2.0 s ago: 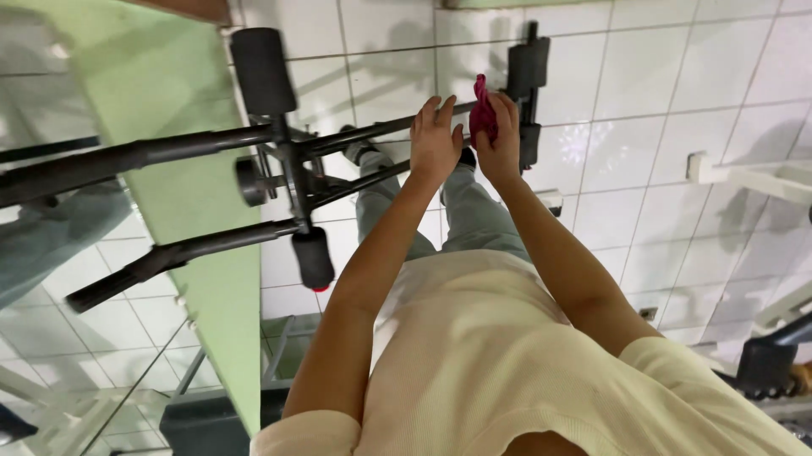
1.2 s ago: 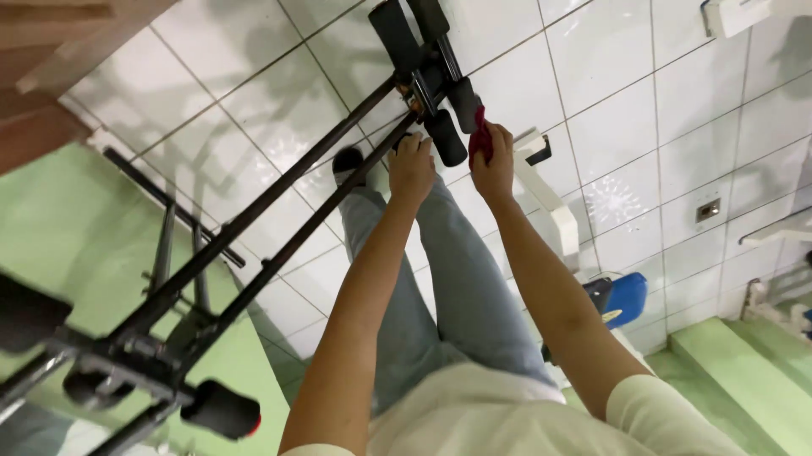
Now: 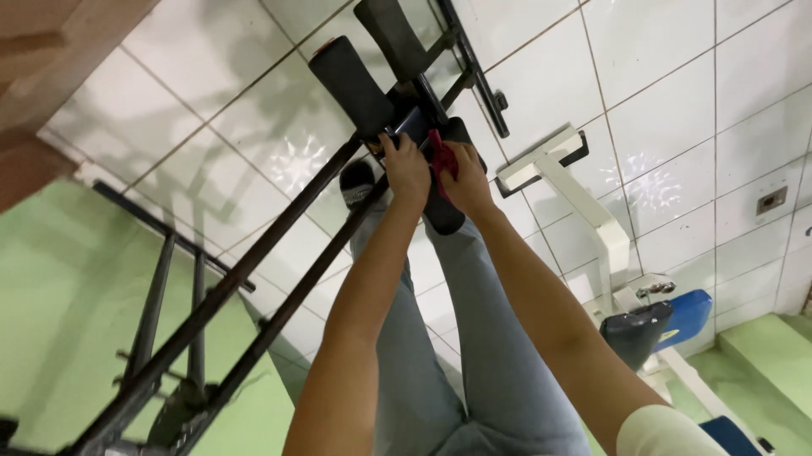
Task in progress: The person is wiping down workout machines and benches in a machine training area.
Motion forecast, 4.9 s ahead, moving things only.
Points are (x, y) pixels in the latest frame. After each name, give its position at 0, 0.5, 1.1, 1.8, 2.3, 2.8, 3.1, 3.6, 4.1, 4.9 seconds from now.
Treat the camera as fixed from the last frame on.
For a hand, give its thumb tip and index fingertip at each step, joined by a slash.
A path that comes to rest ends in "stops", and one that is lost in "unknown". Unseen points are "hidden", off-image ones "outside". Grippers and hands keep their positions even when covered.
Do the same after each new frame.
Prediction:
magenta cleaning cloth: (443, 160) (393, 250) (360, 290) (282, 411) (342, 377) (313, 405) (283, 430) (305, 407) (311, 377) (285, 410)
sliding carriage with four black foam rollers: (411, 119) (296, 242) (227, 330) (263, 289) (263, 284) (266, 296) (269, 294) (257, 302) (256, 302) (248, 320)
left hand: (409, 165)/(408, 157) (311, 283)/(311, 281) (229, 359)/(245, 355) (270, 324)/(271, 318) (268, 319)/(271, 314) (260, 329)/(263, 326) (260, 328)/(263, 322) (261, 338)/(260, 331) (262, 338)/(261, 332) (259, 354)/(258, 351)
right hand: (443, 173)/(444, 142) (379, 252)/(382, 220) (346, 297)/(355, 265) (306, 419)/(267, 407) (363, 392)/(337, 377) (336, 414)/(300, 411) (298, 430)/(280, 422) (311, 424)/(306, 404) (322, 382)/(306, 370) (291, 421)/(274, 418)

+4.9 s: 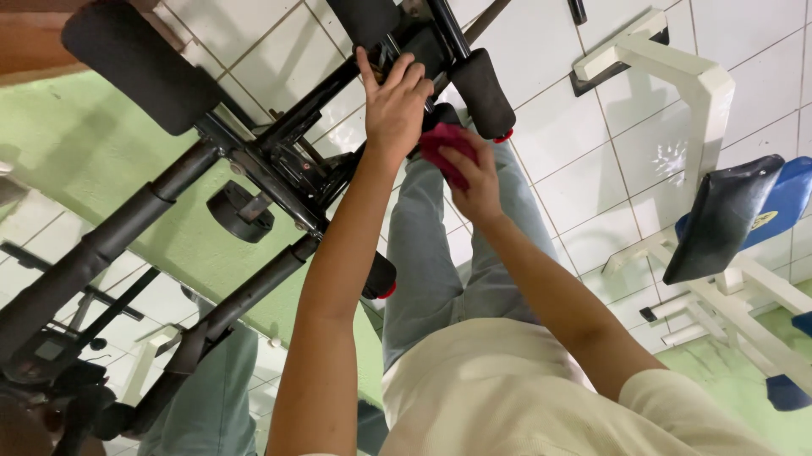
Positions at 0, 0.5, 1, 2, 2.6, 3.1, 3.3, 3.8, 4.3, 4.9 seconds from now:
magenta cleaning cloth: (448, 151) (458, 52) (363, 11) outside outside outside outside outside outside outside
sliding carriage with four black foam rollers: (422, 53) (421, 46) (422, 59) (419, 38) (415, 33) (407, 44) (417, 38) (420, 37) (417, 44) (419, 51)
left hand: (428, 93)/(424, 94) (429, 83)/(425, 82) (427, 92)/(420, 60) (425, 92)/(426, 76) (431, 90)/(421, 68) (427, 95)/(427, 69) (433, 86)/(420, 80) (426, 89)/(422, 75) (425, 88)/(423, 83) (425, 88)/(422, 83)
right hand: (447, 174)/(442, 150) (466, 87)/(459, 39) (387, 49)/(351, 16) outside (321, 14)/outside outside (313, 10)/outside (354, 31)/outside outside (401, 6)/outside

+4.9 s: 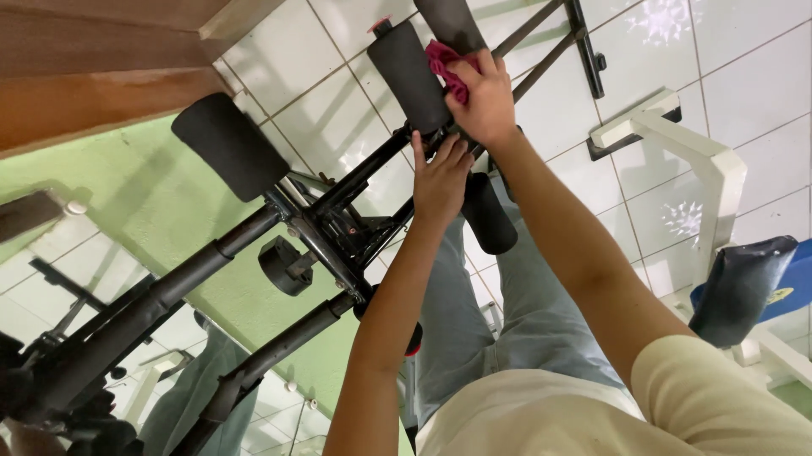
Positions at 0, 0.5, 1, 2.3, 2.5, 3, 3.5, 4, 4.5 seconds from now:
magenta cleaning cloth: (448, 70) (381, 29) (367, 31) (423, 46) (449, 8) (474, 36) (453, 26) (461, 17) (514, 93)
right hand: (454, 96)/(448, 69) (391, 43)/(380, 28) (365, 26)/(372, 21) (421, 60)/(422, 41) (451, 18)/outside (463, 43)/(487, 19) (460, 45)/outside (452, 36)/outside (511, 104)/(525, 80)

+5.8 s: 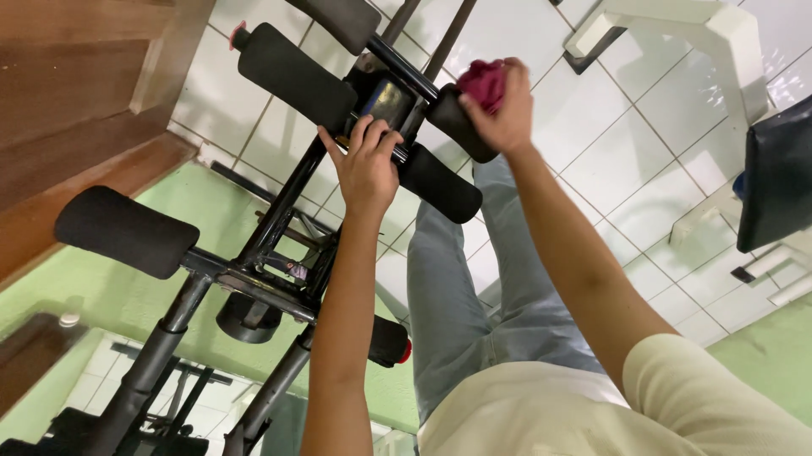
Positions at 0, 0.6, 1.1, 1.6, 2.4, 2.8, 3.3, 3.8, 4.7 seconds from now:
magenta cleaning cloth: (483, 85) (454, 123) (499, 109) (488, 92) (458, 114) (502, 96) (508, 81) (499, 109) outside
sliding carriage with four black foam rollers: (386, 104) (391, 101) (395, 101) (396, 97) (395, 96) (396, 90) (399, 89) (411, 69) outside
left hand: (387, 158)/(396, 143) (387, 155)/(396, 138) (391, 149)/(400, 134) (390, 149)/(401, 135) (391, 148)/(400, 131) (394, 142)/(403, 127) (395, 140)/(406, 129) (413, 116)/(417, 107) outside
right hand: (458, 94)/(495, 63) (433, 144)/(446, 130) (501, 127)/(511, 99) (498, 103)/(482, 73) (448, 146)/(438, 133) (489, 117)/(485, 92) (507, 104)/(496, 71) (500, 135)/(495, 108) (510, 9)/outside

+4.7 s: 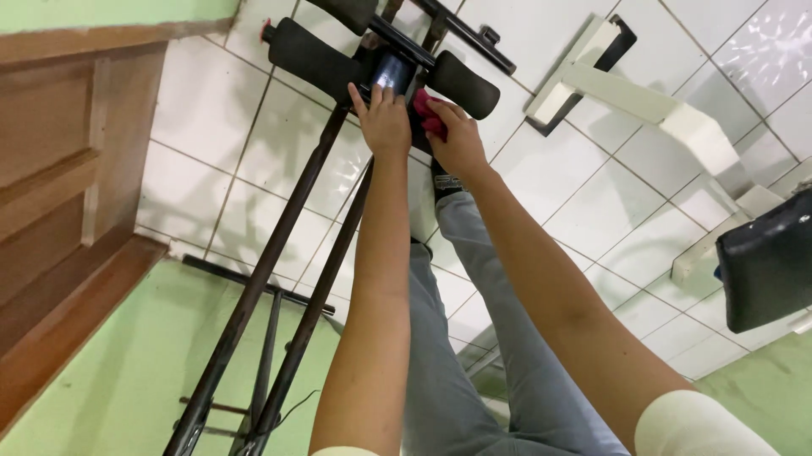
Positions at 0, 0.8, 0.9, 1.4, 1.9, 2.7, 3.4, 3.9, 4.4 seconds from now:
magenta cleaning cloth: (430, 115) (439, 126) (450, 143) (615, 293) (746, 312) (739, 289) (517, 402) outside outside
sliding carriage with four black foam rollers: (391, 71) (408, 29) stops
black rectangular cushion pad: (770, 263) (770, 263) (770, 263) (770, 263) (770, 263) (781, 262) (508, 378) outside outside
left hand: (401, 105)/(397, 103) (429, 153)/(427, 132) (442, 171)/(436, 151) (562, 273)/(567, 255) (707, 276)/(686, 247) (724, 252)/(690, 239) (446, 438)/(453, 413) outside outside
right hand: (432, 137)/(429, 101) (434, 147)/(437, 119) (444, 164)/(448, 134) (601, 302)/(632, 282) (741, 311)/(778, 307) (729, 287)/(761, 280) (517, 401)/(541, 372) outside outside

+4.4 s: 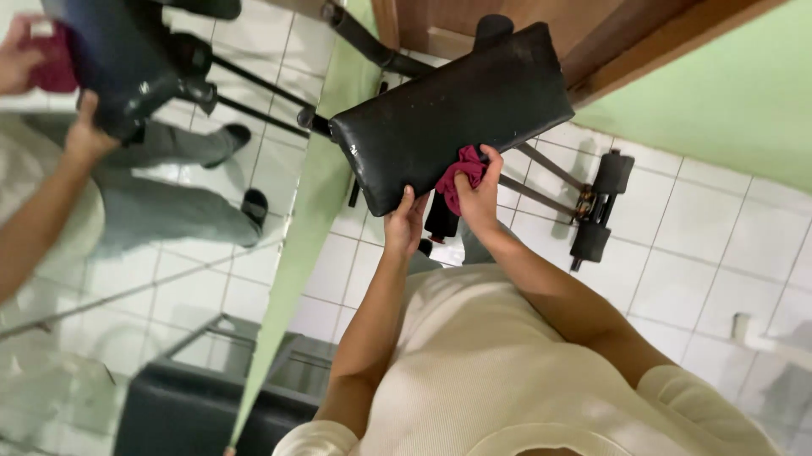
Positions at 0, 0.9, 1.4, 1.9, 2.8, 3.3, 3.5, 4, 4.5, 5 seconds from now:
magenta cleaning cloth: (461, 177) (459, 149) (459, 146) (484, 118) (486, 154) (505, 171) (488, 180) (486, 180) stops
black rectangular cushion pad: (452, 117) (416, 118) (415, 119) (418, 134) (402, 188) stops
left hand: (406, 185)/(405, 175) (432, 192)/(428, 190) (424, 193)/(430, 191) (453, 193)/(451, 184) (488, 234)/(488, 223) (486, 214)/(484, 204) (492, 211)/(487, 200) (490, 212)/(487, 201) (496, 209)/(494, 202) (494, 206)/(494, 201)
right hand: (456, 175)/(480, 146) (456, 150)/(452, 114) (457, 147)/(451, 116) (484, 120)/(481, 101) (497, 168)/(479, 147) (511, 182)/(507, 158) (491, 196)/(483, 170) (494, 196)/(484, 168) (495, 189)/(483, 167) (494, 189)/(481, 168)

